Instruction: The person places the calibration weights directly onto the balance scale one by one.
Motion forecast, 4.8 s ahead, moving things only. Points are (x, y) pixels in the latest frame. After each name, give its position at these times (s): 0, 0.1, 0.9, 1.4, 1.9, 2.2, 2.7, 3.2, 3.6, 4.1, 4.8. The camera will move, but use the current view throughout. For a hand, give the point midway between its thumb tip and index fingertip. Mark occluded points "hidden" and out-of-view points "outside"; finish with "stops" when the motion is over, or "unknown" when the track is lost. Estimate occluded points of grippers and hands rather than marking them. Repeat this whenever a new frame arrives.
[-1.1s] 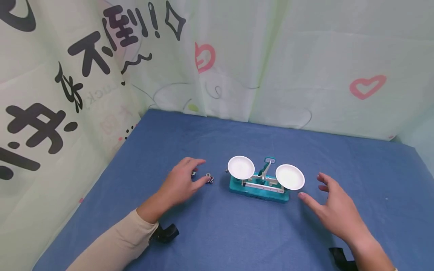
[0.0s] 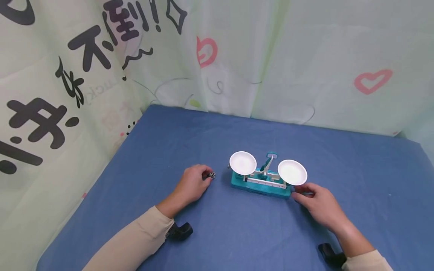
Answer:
small steel calibration weight: (210, 174) (210, 174) hidden hidden hidden hidden hidden (210, 173) (212, 169) (234, 156) (247, 157)
left hand: (218, 175) (218, 175) (217, 175) (217, 176) (217, 177) (217, 177) (218, 177) (217, 177) (221, 171) (242, 159) (254, 159)

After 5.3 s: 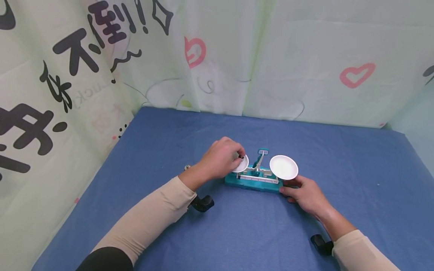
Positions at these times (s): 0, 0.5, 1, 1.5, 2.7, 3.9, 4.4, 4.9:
small steel calibration weight: (207, 174) (207, 174) (207, 174) (207, 174) (206, 163) (232, 156) stops
left hand: (248, 158) (247, 159) (234, 154) (214, 164) (215, 163) (239, 157) (241, 159) (238, 156)

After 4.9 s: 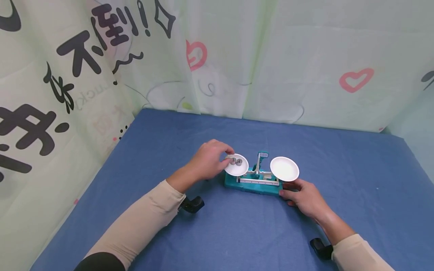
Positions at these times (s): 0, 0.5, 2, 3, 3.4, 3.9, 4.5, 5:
small steel calibration weight: (208, 176) (208, 176) (208, 171) (230, 155) (239, 162) (240, 165) stops
left hand: (238, 158) (221, 159) (215, 170) (236, 157) (245, 163) (246, 165) (245, 164) (233, 161)

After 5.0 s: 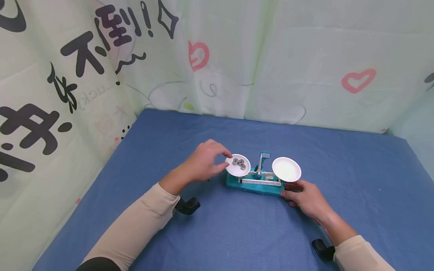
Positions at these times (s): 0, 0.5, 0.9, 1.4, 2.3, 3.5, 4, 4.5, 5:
tiny steel calibration weight: hidden hidden hidden (209, 178) (221, 167) (239, 164) stops
left hand: (235, 162) (220, 171) (217, 176) (216, 178) (227, 168) (244, 164) (245, 165) (243, 161) (226, 157)

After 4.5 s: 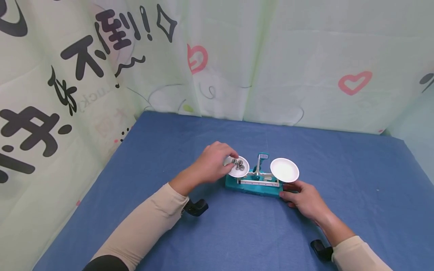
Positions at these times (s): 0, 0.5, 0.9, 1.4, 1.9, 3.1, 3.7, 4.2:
larger steel calibration weight: hidden hidden hidden (188, 171) (197, 166) (265, 150) (287, 159) (288, 164)
left hand: (241, 162) (225, 158) (205, 167) (199, 171) (208, 168) (273, 154) (295, 162) (295, 167)

